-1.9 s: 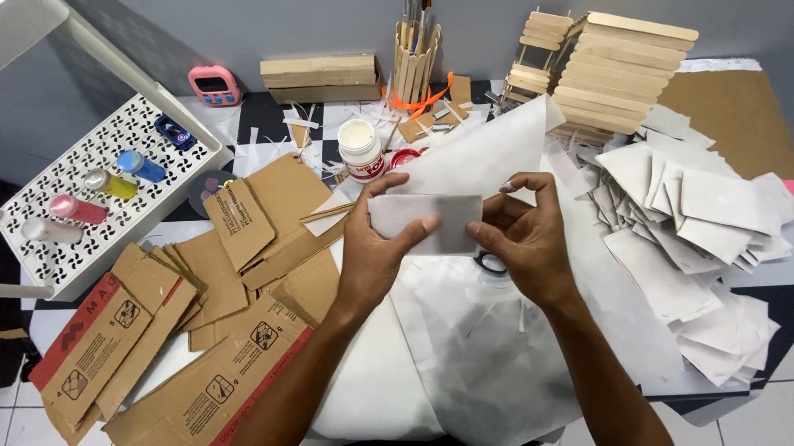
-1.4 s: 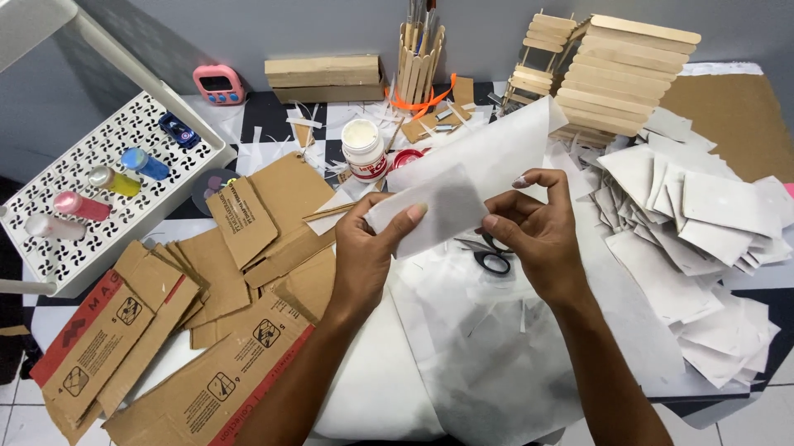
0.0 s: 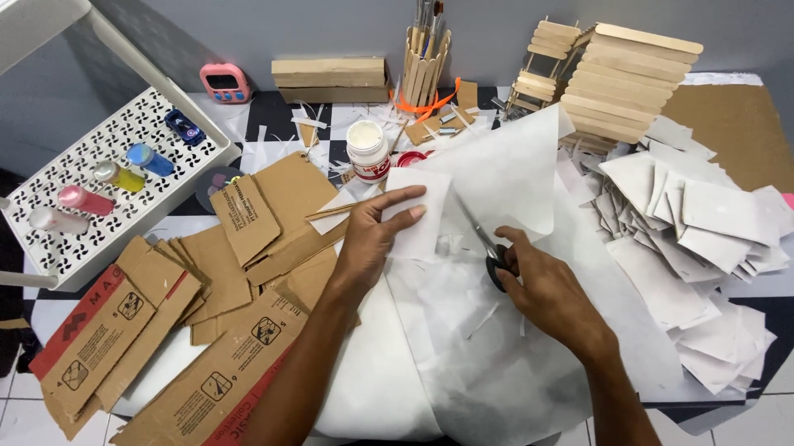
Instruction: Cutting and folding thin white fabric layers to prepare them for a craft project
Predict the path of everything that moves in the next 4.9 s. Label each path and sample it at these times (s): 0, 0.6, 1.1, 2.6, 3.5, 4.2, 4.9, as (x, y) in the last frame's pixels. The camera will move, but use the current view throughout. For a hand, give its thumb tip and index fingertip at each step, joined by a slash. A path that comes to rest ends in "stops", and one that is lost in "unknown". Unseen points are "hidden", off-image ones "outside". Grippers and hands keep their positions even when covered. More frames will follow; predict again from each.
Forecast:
white fabric-covered rectangular card: (416, 213) (428, 214) (431, 216) (427, 243) (431, 248) (439, 259) (436, 258)
black-handled scissors: (485, 244) (463, 253) (466, 250) (505, 261) (504, 264) (502, 266) (501, 250)
left hand: (419, 210)/(416, 183) (452, 213)/(442, 190) (457, 218)/(448, 195) (428, 258)/(453, 228) (429, 266)/(456, 241) (439, 278)/(469, 254) (441, 277)/(464, 248)
right hand: (505, 275)/(496, 233) (453, 287)/(477, 238) (456, 283)/(483, 244) (511, 304)/(513, 238) (515, 303)/(518, 247) (518, 297)/(521, 255) (512, 282)/(522, 248)

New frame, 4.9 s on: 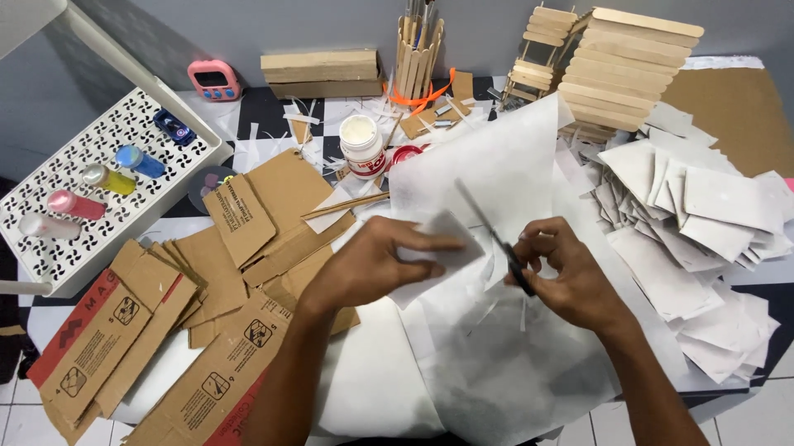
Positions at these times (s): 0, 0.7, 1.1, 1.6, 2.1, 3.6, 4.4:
white fabric-covered rectangular card: (432, 255) (425, 222) (432, 210) (440, 204) (440, 230) (464, 225) (404, 211)
black-handled scissors: (499, 244) hidden hidden hidden hidden (492, 256) (476, 248)
left hand: (438, 274)/(460, 245) (440, 225)/(433, 187) (426, 221)/(375, 154) (429, 256)/(422, 275) (446, 241)/(442, 255) (438, 252)/(431, 239) (417, 208)/(420, 198)
right hand: (510, 277)/(520, 242) (456, 266)/(476, 243) (462, 253)/(500, 233) (472, 248)/(506, 230) (457, 250)/(490, 225) (498, 215)/(539, 182) (505, 264)/(487, 235)

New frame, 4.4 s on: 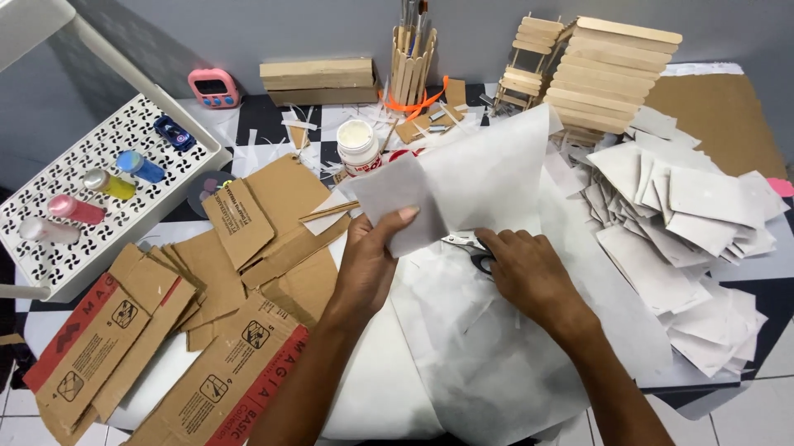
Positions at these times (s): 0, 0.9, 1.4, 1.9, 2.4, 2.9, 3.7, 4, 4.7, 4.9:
white fabric-covered rectangular card: (399, 208) (387, 211) (403, 222) (413, 221) (403, 213) (390, 212) (397, 210) stops
black-handled scissors: (470, 248) (497, 214) (495, 204) (500, 197) (491, 217) (463, 264) (467, 255) stops
left hand: (413, 205)/(415, 196) (406, 208)/(382, 182) (417, 219)/(395, 192) (432, 217)/(414, 191) (457, 228)/(441, 209) (447, 220)/(423, 195) (455, 216)/(430, 191) (451, 221)/(428, 191) stops
right hand: (499, 262)/(481, 235) (488, 272)/(494, 206) (453, 260)/(496, 181) (463, 239)/(493, 194) (455, 273)/(476, 215) (443, 302)/(451, 250) (449, 292)/(453, 249) stops

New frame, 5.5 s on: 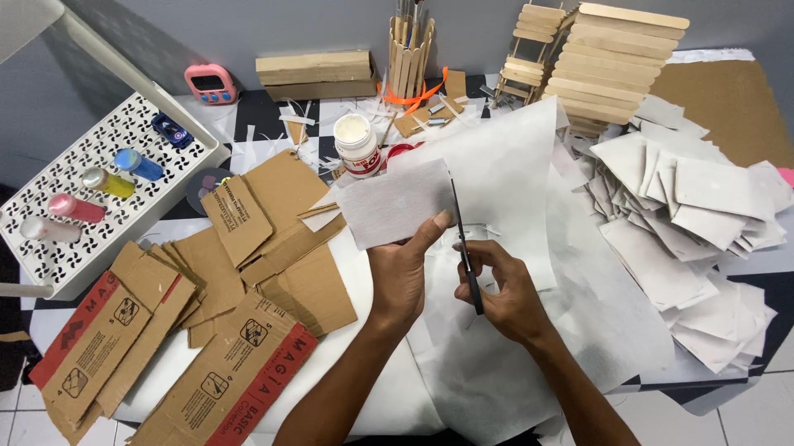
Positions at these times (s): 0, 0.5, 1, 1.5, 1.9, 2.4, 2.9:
white fabric-covered rectangular card: (397, 204) (403, 207) (441, 207) (465, 224) (465, 236) (463, 253) (449, 241)
black-handled scissors: (465, 250) (469, 242) (476, 257) (484, 283) stops
left hand: (454, 215)/(429, 186) (456, 223)/(435, 194) (464, 251)/(452, 219) (473, 274)/(474, 263) (433, 213)/(433, 210) (442, 220)/(442, 224) (424, 209)/(427, 208)
right hand: (448, 287)/(453, 246) (454, 280)/(462, 244) (485, 274)/(480, 238) (483, 240)/(505, 184) (472, 246)/(500, 187) (485, 221)/(516, 175) (456, 252)/(485, 186)

